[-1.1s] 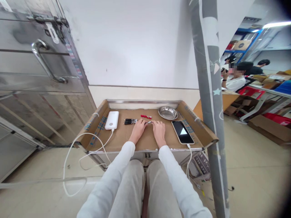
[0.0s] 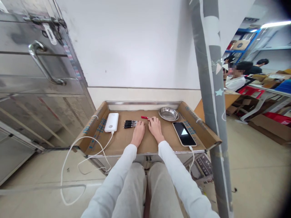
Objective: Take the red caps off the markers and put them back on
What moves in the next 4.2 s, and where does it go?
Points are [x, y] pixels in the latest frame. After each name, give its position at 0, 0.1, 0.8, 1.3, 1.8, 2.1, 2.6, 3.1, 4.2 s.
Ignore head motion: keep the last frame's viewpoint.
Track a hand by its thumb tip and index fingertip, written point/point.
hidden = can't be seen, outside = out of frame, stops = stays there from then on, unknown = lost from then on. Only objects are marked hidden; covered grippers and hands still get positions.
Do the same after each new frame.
red-capped marker: [146, 117] [146, 118] [147, 118] [147, 117] [146, 124] [135, 125] [130, 128] [128, 129] [148, 119]
left hand: [144, 125]/[145, 125] [145, 125]/[146, 126] [147, 124]/[148, 124] [148, 122]/[150, 118] [146, 126]/[147, 125] [138, 127]/[138, 126] [146, 131]/[148, 132] [138, 131]/[138, 128] [149, 119]/[148, 117]
right hand: [151, 122]/[149, 120] [151, 122]/[149, 121] [150, 123]/[148, 124] [154, 123]/[151, 123] [152, 126]/[148, 122] [148, 130]/[149, 118] [152, 130]/[150, 125] [152, 135]/[150, 129] [150, 119]/[149, 120]

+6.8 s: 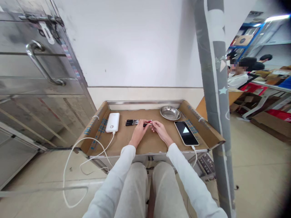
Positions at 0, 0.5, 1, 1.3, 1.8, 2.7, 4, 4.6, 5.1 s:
black-capped marker: [131, 125] [131, 125] [131, 125] [131, 125] [131, 125] [133, 125] [147, 128] [147, 127] [147, 125]
left hand: [149, 125]/[148, 122] [144, 123]/[141, 118] [147, 126]/[147, 126] [144, 127]/[147, 125] [145, 125]/[145, 125] [139, 125]/[139, 124] [145, 129]/[146, 129] [145, 128]/[146, 129] [142, 125]/[142, 124]

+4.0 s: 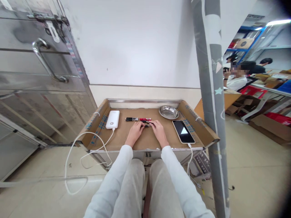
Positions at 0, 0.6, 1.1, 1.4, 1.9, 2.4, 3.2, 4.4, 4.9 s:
black-capped marker: [132, 121] [132, 121] [132, 121] [132, 121] [133, 121] [144, 123] [145, 126] [146, 124] [146, 124]
left hand: [143, 127]/[144, 127] [144, 126]/[145, 126] [141, 122]/[141, 122] [133, 122]/[133, 120] [136, 121]/[135, 122] [147, 125]/[145, 122] [144, 128]/[144, 127] [143, 125]/[143, 125] [133, 121]/[132, 118]

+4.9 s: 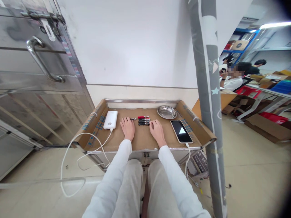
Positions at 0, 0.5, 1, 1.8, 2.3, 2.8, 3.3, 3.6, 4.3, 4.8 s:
black-capped marker: [130, 119] [143, 122] [142, 121] [141, 121] [145, 124] [144, 127] [144, 126] stops
left hand: [131, 121]/[130, 119] [145, 125]/[145, 121] [140, 122]/[140, 118] [137, 121]/[137, 119] [141, 125]/[141, 125] [133, 129]/[138, 127] [140, 131]/[141, 131] [140, 125]/[141, 125] [131, 124]/[130, 122] [141, 126]/[142, 125]
right hand: [151, 124]/[150, 124] [148, 126]/[144, 121] [148, 125]/[145, 121] [147, 126]/[143, 126] [153, 123]/[151, 121] [146, 128]/[144, 128] [148, 127]/[146, 128] [149, 124]/[147, 124] [155, 125]/[153, 121] [151, 126]/[148, 126]

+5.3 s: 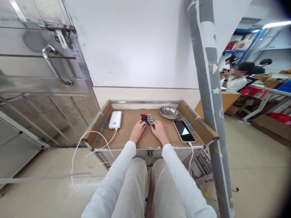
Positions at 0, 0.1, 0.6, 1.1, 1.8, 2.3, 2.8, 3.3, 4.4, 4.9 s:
black-capped marker: [147, 122] [147, 122] [147, 122] [147, 122] [147, 122] [147, 122] [148, 121] [147, 121] [133, 122] [132, 120]
black-capped marker: [148, 124] [147, 124] [148, 121] [148, 122] [148, 121] [134, 120] stops
left hand: [146, 126]/[147, 126] [146, 126]/[147, 126] [146, 122]/[147, 122] [147, 123]/[148, 121] [148, 123]/[148, 121] [135, 121]/[136, 120] [146, 123]/[147, 124] [146, 123]/[149, 120] [135, 123]/[136, 119] [138, 121]/[139, 119]
right hand: [152, 126]/[152, 126] [152, 125]/[152, 125] [152, 122]/[150, 122] [150, 124]/[148, 123] [152, 123]/[149, 119] [154, 124]/[151, 122] [152, 123]/[151, 124] [151, 123]/[149, 124] [153, 124]/[149, 118] [154, 123]/[151, 120]

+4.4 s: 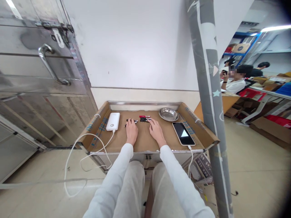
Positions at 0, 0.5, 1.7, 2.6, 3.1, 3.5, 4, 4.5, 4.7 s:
black-capped marker: [145, 119] [145, 119] [145, 119] [145, 119] [145, 119] [146, 119] [147, 121] [147, 126] [146, 125]
black-capped marker: [145, 121] [145, 121] [147, 124] [131, 123] stops
left hand: [133, 125]/[135, 121] [136, 123]/[137, 121] [147, 126]/[148, 123] [133, 126]/[134, 124] [141, 123]/[143, 121] [143, 122]/[144, 123] [144, 123]/[147, 121] [149, 128]/[148, 128] [146, 126]/[145, 126]
right hand: [152, 126]/[148, 120] [153, 125]/[150, 122] [154, 123]/[153, 123] [146, 124]/[143, 119] [150, 122]/[149, 120] [150, 122]/[149, 122] [149, 123]/[147, 124] [153, 125]/[151, 123] [151, 125]/[149, 123]

